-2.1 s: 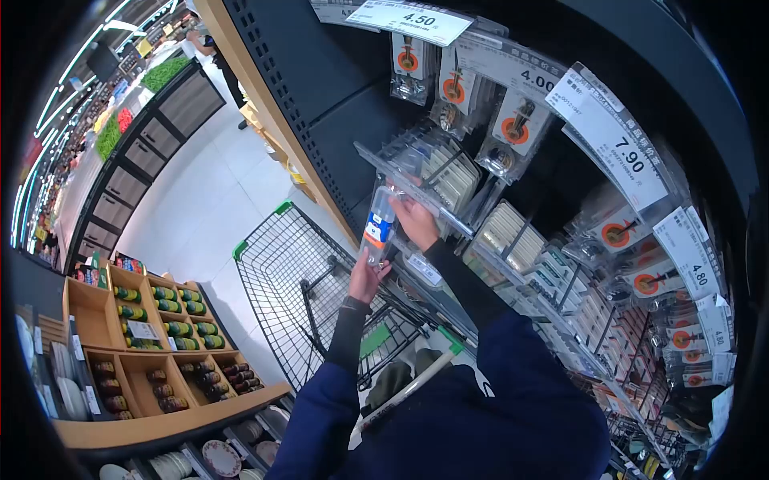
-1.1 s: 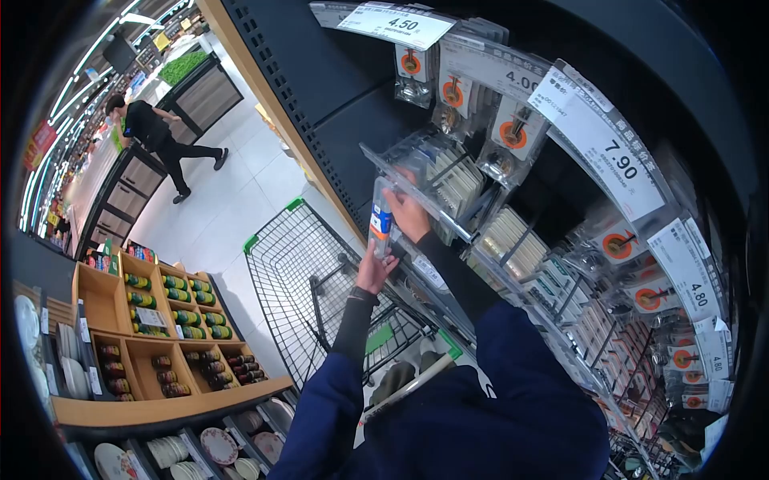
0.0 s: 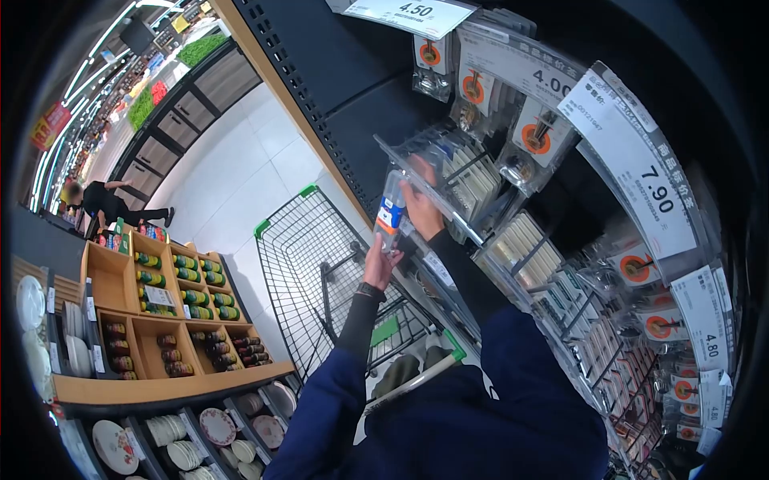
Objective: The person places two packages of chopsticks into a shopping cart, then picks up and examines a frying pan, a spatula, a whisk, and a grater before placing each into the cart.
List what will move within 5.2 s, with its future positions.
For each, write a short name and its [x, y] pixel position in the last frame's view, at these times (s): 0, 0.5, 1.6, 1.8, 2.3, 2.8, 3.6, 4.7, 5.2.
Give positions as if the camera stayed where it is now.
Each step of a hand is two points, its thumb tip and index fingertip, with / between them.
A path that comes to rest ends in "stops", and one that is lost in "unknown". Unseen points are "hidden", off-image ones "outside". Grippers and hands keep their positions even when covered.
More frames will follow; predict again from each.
clear chopstick package with blue and orange label: [390, 210] [414, 195] [414, 195] [414, 195] [414, 195] [414, 195] [414, 195] [414, 195] hidden
wire shopping cart with green trim: [339, 278] [339, 278] [306, 347] [310, 369] [341, 414] [370, 460] outside outside outside
left hand: [376, 234]/[391, 234] [393, 236]/[403, 236] [338, 422]/[318, 407] [349, 440]/[325, 423] [374, 477]/[353, 464] outside outside outside outside
right hand: [403, 183]/[413, 157] [408, 270]/[415, 249] [394, 414]/[365, 399] [399, 428]/[369, 414] [422, 462]/[396, 452] outside outside outside outside

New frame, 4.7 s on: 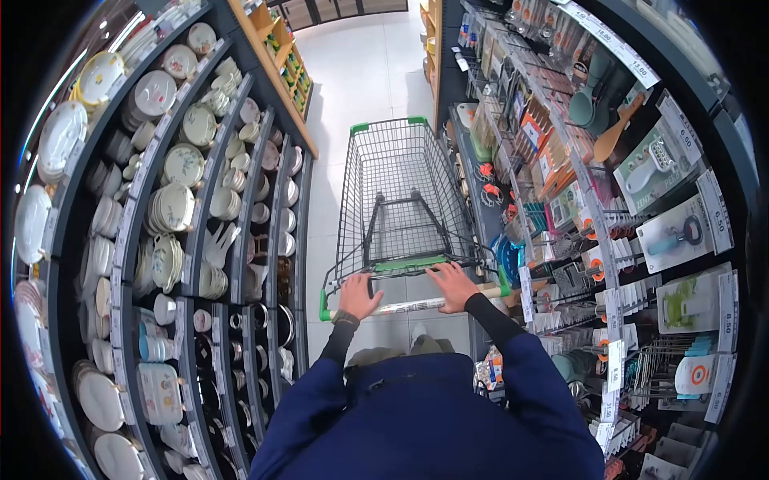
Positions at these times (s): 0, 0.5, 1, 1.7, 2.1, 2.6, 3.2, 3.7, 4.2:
wire shopping cart with green trim: [399, 204] [382, 255] [361, 309] [383, 371] [389, 393] [376, 426] [372, 458] [395, 473] outside
left hand: [381, 292]/[370, 276] [373, 339]/[361, 322] [357, 385]/[347, 371] [358, 428]/[357, 420] [357, 430]/[354, 421] [355, 446]/[352, 438] outside/[358, 475] outside outside
right hand: [440, 307]/[430, 269] [432, 356]/[421, 321] [416, 407]/[404, 375] [439, 447]/[430, 422] [436, 452]/[427, 430] [428, 465]/[420, 446] outside outside outside

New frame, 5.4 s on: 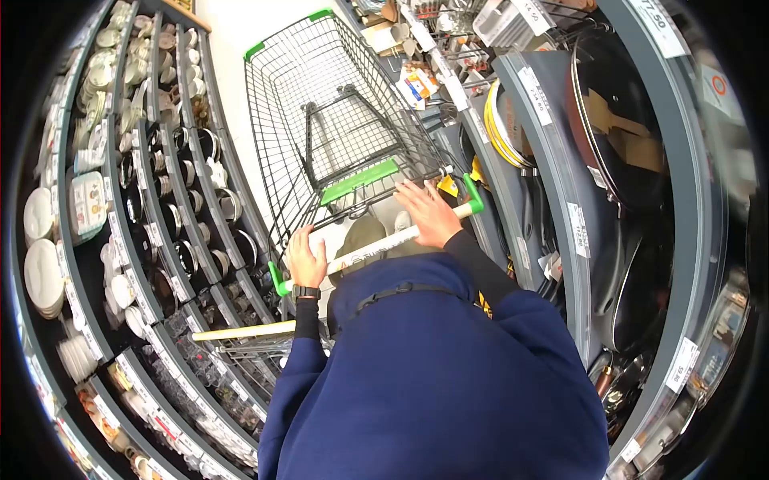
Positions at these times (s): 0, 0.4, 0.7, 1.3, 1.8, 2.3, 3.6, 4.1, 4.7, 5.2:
wire shopping cart with green trim: [339, 130] [349, 124] [352, 123] [348, 126] [322, 134] [313, 138] [287, 120] stops
yellow frying pan with glass lid: [509, 125] [509, 125] [509, 125] [506, 125] [508, 127] [505, 127] [351, 161] [372, 163] [382, 174] [369, 182]
left hand: [321, 241]/[311, 227] [323, 239]/[314, 225] [325, 238]/[315, 224] [325, 239]/[313, 225] [321, 240]/[310, 227] [361, 237]/[341, 214] [260, 197]/[271, 173] [280, 196]/[303, 168] [320, 193]/[348, 168] [309, 200]/[330, 173]
right hand: [417, 235]/[399, 195] [429, 233]/[432, 205] [535, 212]/[553, 209] [526, 188]/[537, 192] [526, 186]/[530, 197] [521, 195]/[529, 199] [445, 229]/[455, 220] [481, 241]/[500, 239] [517, 247]/[532, 247] [509, 242]/[522, 241]

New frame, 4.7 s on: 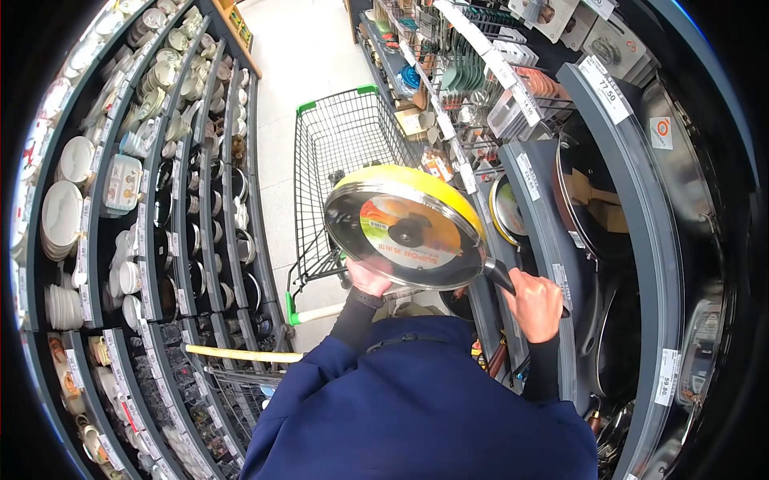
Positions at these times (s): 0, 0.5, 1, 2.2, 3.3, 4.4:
yellow frying pan with glass lid: [405, 228] [395, 233] [390, 239] [381, 232] [366, 228] [382, 235]
left hand: [352, 236]/[378, 221] [343, 238]/[364, 221] [335, 243]/[354, 224] [347, 266]/[305, 209] [326, 234]/[295, 200] [330, 234]/[345, 229]
right hand: [507, 286]/[518, 284] [500, 283]/[510, 280] [498, 288]/[507, 282] [452, 295]/[455, 288] [426, 302]/[436, 299] [426, 251]/[429, 260]

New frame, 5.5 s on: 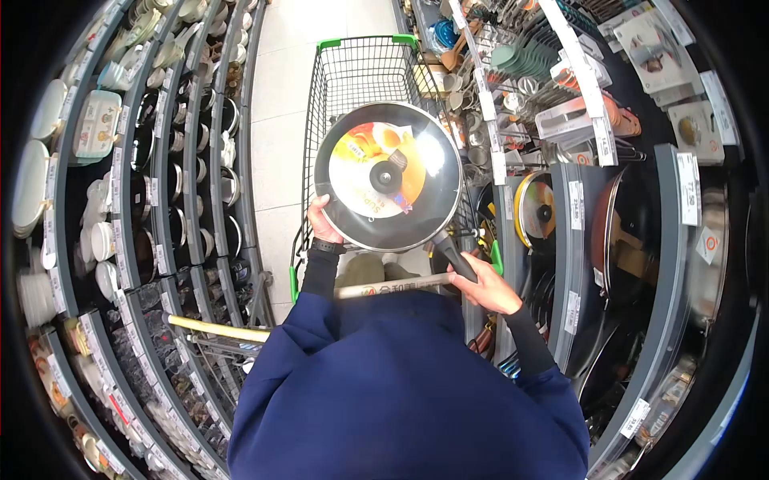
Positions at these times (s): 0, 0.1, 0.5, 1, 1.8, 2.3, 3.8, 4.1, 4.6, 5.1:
wire shopping cart with green trim: [370, 102] [370, 102] [370, 102] [370, 102] [370, 102] [370, 102] [370, 102] [370, 102] [370, 102] [385, 104]
yellow frying pan with glass lid: [387, 176] [384, 172] [374, 164] [388, 171] [370, 113] [360, 97] [358, 88] [358, 83] [335, 23] [335, 23]
left hand: [323, 195]/[338, 180] [322, 184]/[338, 174] [322, 167]/[341, 162] [310, 126]/[286, 117] [313, 141]/[305, 128] [316, 141]/[307, 127] [315, 141]/[309, 126] [313, 138]/[309, 125] [312, 132]/[307, 124] [312, 130]/[296, 113]
right hand: [450, 279]/[451, 274] [451, 271]/[456, 264] [442, 236]/[452, 227] [433, 227]/[444, 226] [401, 140]/[415, 140] [391, 119]/[403, 118] [393, 100]/[401, 97] [392, 96]/[397, 86] [468, 191]/[474, 175] [472, 218]/[471, 206]

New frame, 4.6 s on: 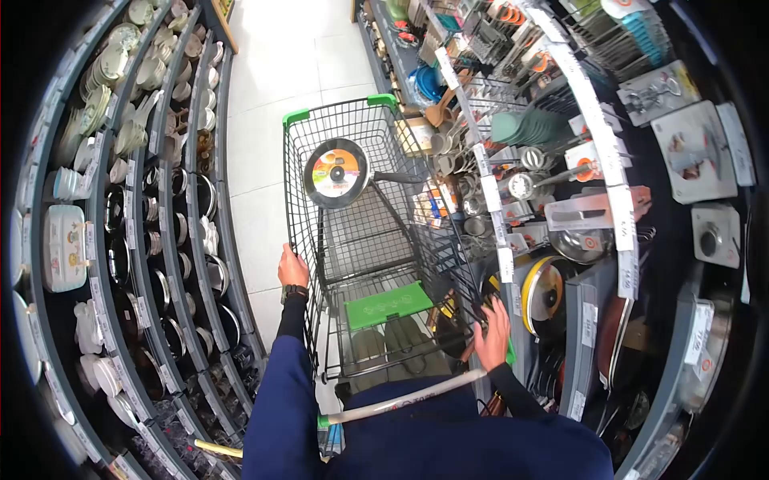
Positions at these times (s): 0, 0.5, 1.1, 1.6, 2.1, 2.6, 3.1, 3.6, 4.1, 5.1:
wire shopping cart with green trim: [367, 236] [364, 227] [353, 199] [336, 149] [342, 118] [341, 94] [334, 83] [329, 71] [328, 68] [341, 66]
left hand: [298, 255]/[290, 246] [298, 251]/[276, 234] [368, 328]/[348, 307] [339, 253]/[320, 232] [329, 191]/[319, 173] [322, 160]/[313, 143] [311, 139]/[304, 122] [307, 120]/[297, 103] [306, 110]/[295, 95] [313, 88]/[301, 74]
right hand: [478, 325]/[485, 308] [484, 354]/[483, 341] [454, 303]/[454, 279] [431, 230]/[429, 205] [424, 172]/[421, 151] [417, 143]/[415, 122] [405, 125]/[403, 104] [396, 106]/[393, 86] [409, 90]/[412, 75] [530, 102]/[534, 111]

